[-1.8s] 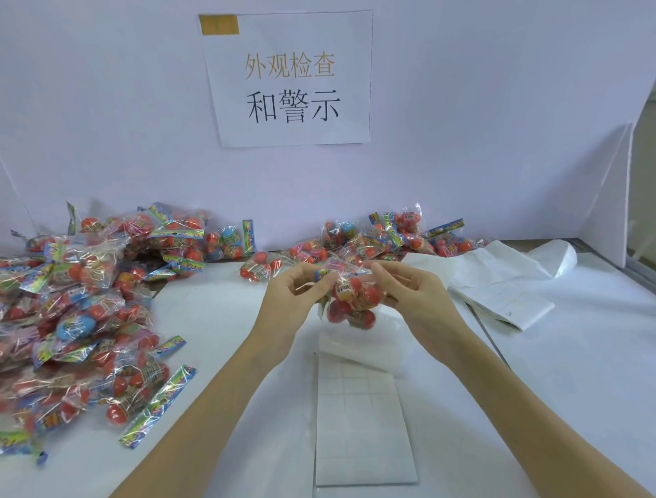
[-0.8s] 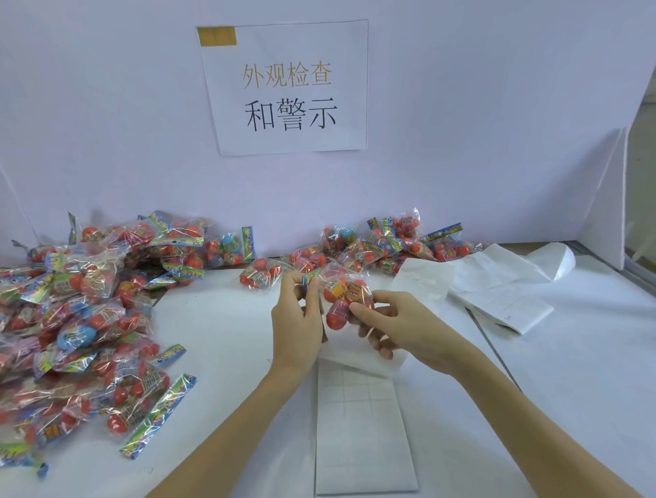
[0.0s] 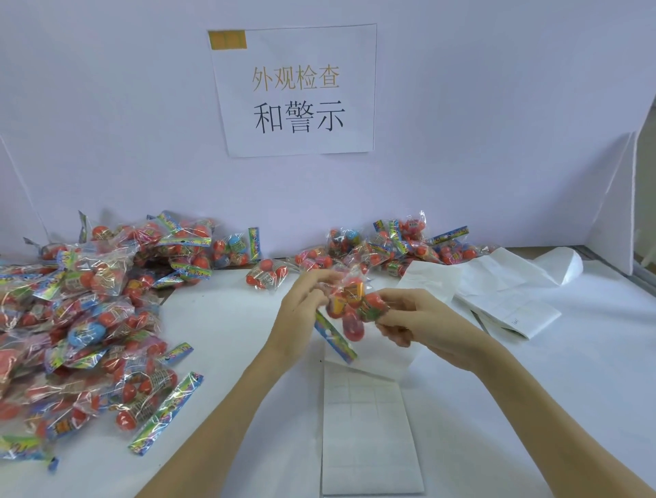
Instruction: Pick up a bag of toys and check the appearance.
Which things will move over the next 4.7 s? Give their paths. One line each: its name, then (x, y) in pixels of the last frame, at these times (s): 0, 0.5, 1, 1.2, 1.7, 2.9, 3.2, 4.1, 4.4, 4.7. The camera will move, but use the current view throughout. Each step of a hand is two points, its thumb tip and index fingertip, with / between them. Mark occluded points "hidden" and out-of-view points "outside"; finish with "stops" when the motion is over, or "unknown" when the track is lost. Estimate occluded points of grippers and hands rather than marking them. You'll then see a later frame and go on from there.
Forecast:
clear bag of red toy balls: (350, 306) (361, 309) (358, 284) (358, 277) (358, 279) (359, 279) (356, 283) (350, 283) (313, 269) (321, 273)
left hand: (325, 291)/(345, 278) (342, 282)/(350, 281) (343, 287)/(350, 278) (339, 276)/(326, 276) (338, 282)/(337, 275) (341, 280)/(345, 267) (325, 288)/(332, 263) (343, 289)/(325, 254) (302, 279)/(315, 268) (314, 295)/(340, 292)
right hand: (378, 318)/(361, 316) (382, 276)/(372, 297) (384, 276)/(372, 268) (374, 292)/(385, 262) (379, 281)/(370, 283) (377, 288)/(370, 294) (375, 292)/(369, 295) (368, 296)/(363, 286) (373, 299)/(368, 293) (367, 349)/(360, 317)

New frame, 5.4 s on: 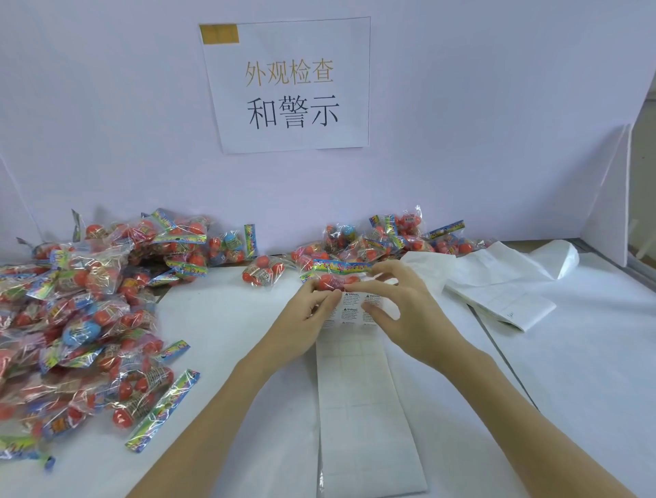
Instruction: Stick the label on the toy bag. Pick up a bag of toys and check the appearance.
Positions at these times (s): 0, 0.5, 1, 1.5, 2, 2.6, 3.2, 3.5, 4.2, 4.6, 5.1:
clear bag of red toy balls: (334, 279) (336, 280) (332, 281) (330, 270) (335, 274) (338, 278) (339, 275) (358, 281) hidden hidden hidden
clear bag of red toy balls: (264, 271) (264, 271) (264, 271) (264, 271) (264, 271) (264, 271) (264, 271) (264, 271) (272, 277) (281, 275) (351, 301)
small white warning label: (351, 300) (347, 301) (346, 301) (368, 276) (353, 292) (353, 292) (356, 290) (367, 281) hidden hidden hidden
left hand: (338, 291)/(354, 301) (330, 282)/(336, 311) (325, 277)/(345, 309) (330, 285)/(337, 259) (337, 288)/(347, 260) (345, 287)/(343, 250) (349, 284)/(314, 237) (326, 271)/(312, 247) (288, 298)/(263, 268) (290, 279)/(281, 273) (330, 268)/(337, 283)
right hand: (366, 306)/(349, 285) (354, 299)/(350, 290) (355, 298)/(352, 297) (381, 279)/(365, 259) (365, 294)/(369, 261) (364, 283)/(367, 271) (362, 284)/(353, 294) (368, 281)/(357, 294) (430, 238)/(397, 227) (409, 249)/(382, 243) (366, 275)/(355, 283)

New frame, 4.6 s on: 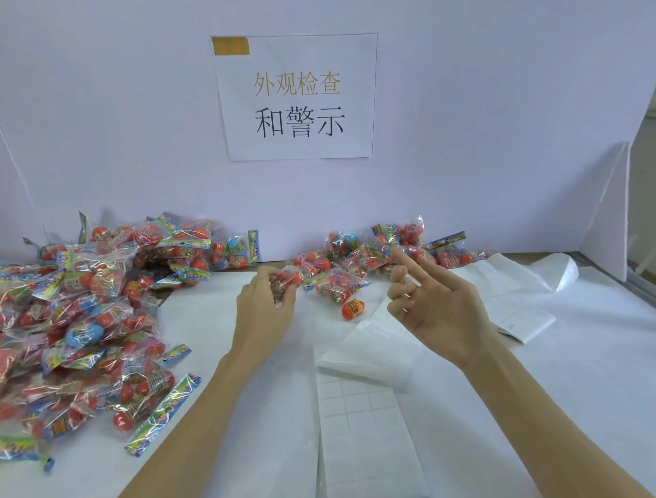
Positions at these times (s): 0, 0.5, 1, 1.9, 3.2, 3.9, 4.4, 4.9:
clear bag of red toy balls: (284, 281) (354, 309) (359, 312) (367, 301) (346, 310) (343, 300) (344, 296) (355, 291)
left hand: (293, 285)/(283, 279) (333, 276)/(340, 291) (332, 286)/(346, 285) (338, 290)/(344, 301) (333, 280)/(339, 294) (319, 270)/(323, 286) (320, 271)/(323, 294) (337, 303)/(348, 281)
right hand: (412, 259)/(384, 252) (369, 283)/(357, 291) (372, 289)/(367, 291) (392, 274)/(384, 290) (364, 296)/(355, 306) (371, 295)/(360, 308) (376, 296)/(368, 289) (386, 284)/(379, 278)

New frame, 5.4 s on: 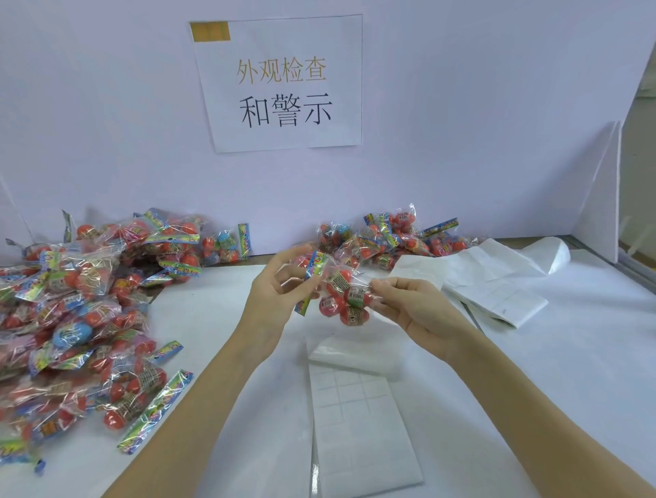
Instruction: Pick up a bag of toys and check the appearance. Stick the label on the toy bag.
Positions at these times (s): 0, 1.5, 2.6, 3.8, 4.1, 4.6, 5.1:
clear bag of red toy balls: (339, 292) (323, 284) (324, 281) (326, 272) (330, 273) (325, 272) (343, 274)
white label sheet strip: (357, 400) (363, 386) (355, 391) (357, 402) stops
small white warning label: hidden hidden (353, 306) (347, 294) (346, 296) (342, 290) (351, 295)
left hand: (321, 278)/(313, 251) (339, 302)/(339, 302) (338, 299)/(339, 305) (328, 283)/(334, 253) (338, 286)/(343, 257) (338, 287)/(337, 255) (349, 287)/(335, 241)
right hand: (372, 285)/(368, 291) (371, 294)/(361, 288) (361, 305)/(342, 293) (356, 288)/(356, 255) (353, 290)/(353, 257) (369, 278)/(374, 254) (357, 288)/(348, 287)

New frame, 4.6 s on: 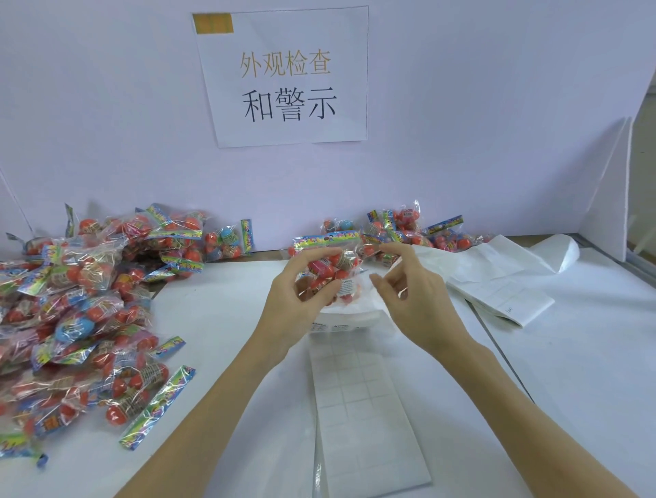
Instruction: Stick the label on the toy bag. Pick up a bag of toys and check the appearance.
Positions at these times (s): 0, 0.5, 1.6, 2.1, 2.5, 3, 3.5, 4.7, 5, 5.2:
clear bag of red toy balls: (329, 269) (347, 271) hidden hidden hidden hidden hidden hidden hidden hidden
clear bag of red toy balls: hidden hidden (326, 279) (333, 263) (356, 284) (360, 291) (358, 290) (355, 285) (355, 296) (355, 291)
left hand: (342, 284)/(341, 251) (353, 284)/(339, 237) (334, 310)/(315, 288) (312, 266)/(317, 278) (336, 263)/(343, 264) (330, 264)/(342, 280) (323, 270)/(329, 276) (322, 264)/(333, 272) (328, 269)/(331, 278) (327, 265)/(321, 282)
right hand: (373, 275)/(378, 251) (361, 285)/(352, 284) (399, 252)/(370, 251) (376, 266)/(383, 231) (361, 280)/(365, 276) (386, 254)/(388, 271) (389, 252)/(381, 263) (369, 272)/(365, 281) (376, 259)/(362, 283) (383, 254)/(358, 267)

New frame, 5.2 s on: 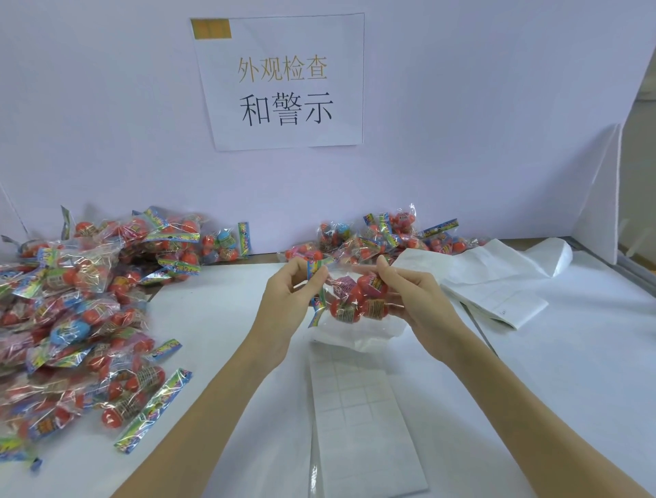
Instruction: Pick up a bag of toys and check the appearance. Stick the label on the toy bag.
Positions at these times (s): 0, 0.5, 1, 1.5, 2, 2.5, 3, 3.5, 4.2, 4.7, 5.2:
clear bag of red toy balls: (351, 294) (337, 281) (335, 282) (342, 282) (335, 286) (336, 289) (333, 278) (336, 271) (317, 265) (319, 276) (322, 276)
white label sheet strip: (357, 404) (357, 404) (357, 404) (357, 404) (357, 404) (357, 404) (357, 404) (357, 404) (358, 401) (360, 383) (356, 395)
left hand: (323, 267)/(318, 285) (305, 264)/(310, 276) (324, 263)/(328, 259) (327, 273)/(329, 264) (307, 263)/(310, 267) (306, 264)/(310, 269) (295, 244)/(317, 264) (320, 270)/(311, 246) (318, 292)/(340, 286) (335, 298)/(328, 306) (334, 298)/(333, 308)
right hand: (378, 257)/(354, 270) (363, 278)/(353, 276) (372, 295)/(351, 267) (372, 271)/(370, 270) (370, 269)/(369, 280) (370, 272)/(368, 266) (351, 294)/(346, 289) (347, 293)/(348, 279) (367, 323)/(369, 296) (373, 301)/(369, 283) (364, 302)/(356, 299)

